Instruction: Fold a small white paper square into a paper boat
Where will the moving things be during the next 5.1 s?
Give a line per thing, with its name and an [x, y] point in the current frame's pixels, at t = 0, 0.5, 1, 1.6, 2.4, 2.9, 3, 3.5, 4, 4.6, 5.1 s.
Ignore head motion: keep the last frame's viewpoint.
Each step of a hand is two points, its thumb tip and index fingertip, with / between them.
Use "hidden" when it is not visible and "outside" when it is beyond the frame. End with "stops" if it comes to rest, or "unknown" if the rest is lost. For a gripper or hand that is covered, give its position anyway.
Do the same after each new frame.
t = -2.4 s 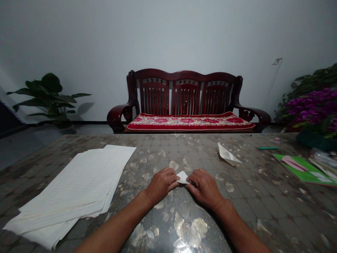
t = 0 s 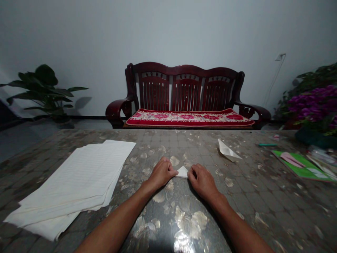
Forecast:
left hand: [175, 172]/[171, 174] [175, 172]/[172, 174] [175, 170]/[172, 173] [174, 170]/[173, 173] [177, 172]/[181, 170] [178, 175]/[184, 171] [178, 174]/[183, 172] [176, 172]/[181, 166] [177, 173]/[180, 164] [177, 169]/[180, 168] [177, 169]/[179, 169]
right hand: [190, 172]/[191, 176] [190, 173]/[188, 167] [189, 173]/[182, 168] [189, 173]/[183, 168] [189, 173]/[182, 169] [190, 172]/[185, 170] [189, 171]/[186, 171] [187, 172]/[186, 169] [186, 169]/[186, 173] stops

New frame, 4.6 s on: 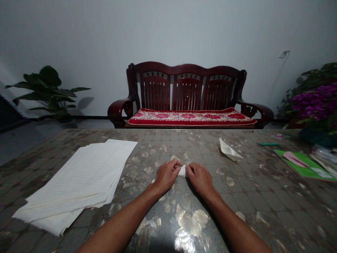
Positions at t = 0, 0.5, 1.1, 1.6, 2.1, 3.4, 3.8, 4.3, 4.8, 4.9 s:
white paper folded into a boat: [182, 171] [184, 172] [184, 172] [183, 173] [181, 176] [172, 185] [174, 181] [168, 182] stops
left hand: [178, 168]/[181, 167] [178, 168]/[180, 168] [179, 170]/[182, 169] [178, 171]/[181, 167] [175, 174]/[179, 160] [173, 197]/[178, 175] [169, 199]/[175, 177] [166, 197]/[171, 178] [164, 198]/[169, 179] [163, 199]/[168, 180]
right hand: [188, 166]/[189, 173] [189, 167]/[189, 171] [187, 168]/[187, 169] [186, 165]/[187, 162] [182, 167]/[182, 157] [168, 191]/[169, 172] [174, 195]/[173, 175] [167, 194]/[169, 173] [169, 195]/[170, 174] [172, 194]/[172, 174]

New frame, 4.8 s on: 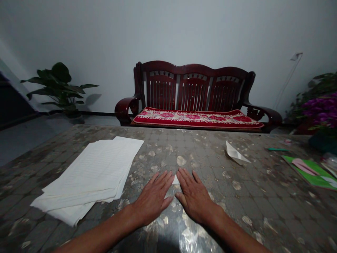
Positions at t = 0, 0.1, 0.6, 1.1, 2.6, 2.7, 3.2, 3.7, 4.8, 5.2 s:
white paper folded into a boat: [176, 181] [177, 181] [176, 180] [176, 183] [176, 178] [177, 178] [178, 180] [179, 179] [180, 174] [181, 174]
left hand: [170, 198]/[175, 179] [169, 198]/[175, 180] [169, 198]/[174, 180] [168, 190]/[172, 174] [168, 178]/[171, 180] [167, 177]/[170, 180] [171, 178]/[172, 180] [171, 177]/[173, 179] [169, 173]/[168, 176] [168, 174]/[167, 177]
right hand: [176, 195]/[176, 174] [178, 194]/[178, 174] [180, 196]/[179, 176] [188, 188]/[185, 175] [191, 179]/[187, 181] [192, 178]/[189, 182] [187, 179]/[184, 183] [187, 178]/[185, 182] [193, 175]/[194, 180] [195, 176]/[196, 180]

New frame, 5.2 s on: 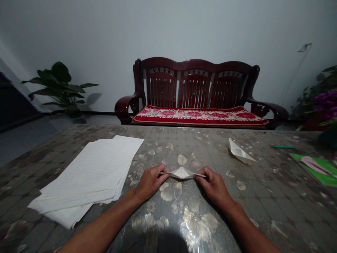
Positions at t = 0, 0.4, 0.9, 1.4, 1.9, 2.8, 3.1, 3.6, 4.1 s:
white paper folded into a boat: [182, 174] [183, 177] [182, 178] [182, 178] [184, 178] [182, 177] [181, 177] [183, 177] [185, 180]
left hand: [169, 174]/[167, 177] [169, 176]/[168, 180] [171, 177]/[169, 180] [169, 177]/[167, 180] [173, 182]/[178, 179] [177, 185]/[177, 187] [175, 183]/[176, 185] [180, 183]/[182, 181] [182, 185]/[185, 182]
right hand: [197, 176]/[198, 179] [198, 178]/[198, 181] [195, 182]/[187, 176] [200, 181]/[192, 180] [191, 183]/[193, 188] [189, 186]/[189, 186] [188, 181]/[190, 184] [188, 185]/[189, 193] [189, 177]/[187, 173]

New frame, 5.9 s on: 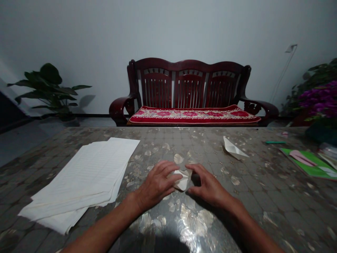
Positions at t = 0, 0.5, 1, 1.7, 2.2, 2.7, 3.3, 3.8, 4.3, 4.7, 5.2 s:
left hand: [176, 186]/[181, 177] [168, 181]/[170, 178] [171, 179]/[168, 183] [169, 183]/[178, 177] [177, 184]/[174, 183] [181, 184]/[175, 187] [175, 184]/[171, 186] [173, 184]/[176, 175] [175, 185]/[175, 186] [176, 188]/[175, 192] [176, 188]/[178, 191]
right hand: [191, 189]/[186, 166] [196, 186]/[185, 174] [191, 182]/[194, 185] [191, 183]/[185, 181] [192, 180]/[192, 186] [181, 183]/[185, 187] [192, 182]/[194, 185] [192, 186]/[188, 172] [188, 190]/[191, 191] [184, 192]/[182, 194] [186, 186]/[183, 188]

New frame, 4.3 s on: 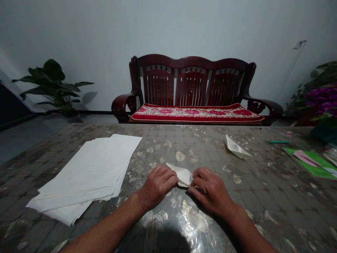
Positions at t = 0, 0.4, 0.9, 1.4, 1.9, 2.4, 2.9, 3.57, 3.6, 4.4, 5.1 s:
white paper folded into a boat: [182, 176] [181, 176] [182, 176] [184, 177] [184, 179] [183, 178] [183, 178] [184, 175] [183, 176] [181, 186] [181, 206]
left hand: [177, 182]/[177, 183] [178, 185]/[177, 189] [178, 185]/[179, 188] [176, 183]/[180, 185] [173, 184]/[177, 184] [164, 178]/[169, 178] [172, 172]/[171, 158] [175, 172]/[177, 163] [175, 172]/[177, 164] [172, 179]/[171, 179] [181, 192]/[181, 192]
right hand: [190, 187]/[192, 188] [186, 189]/[183, 191] [188, 183]/[185, 185] [191, 177]/[188, 186] [192, 170]/[189, 167] [196, 167]/[191, 166] [200, 166]/[196, 165] [197, 169]/[193, 168] [197, 169]/[193, 168] [187, 184]/[183, 176] [187, 197]/[186, 192]

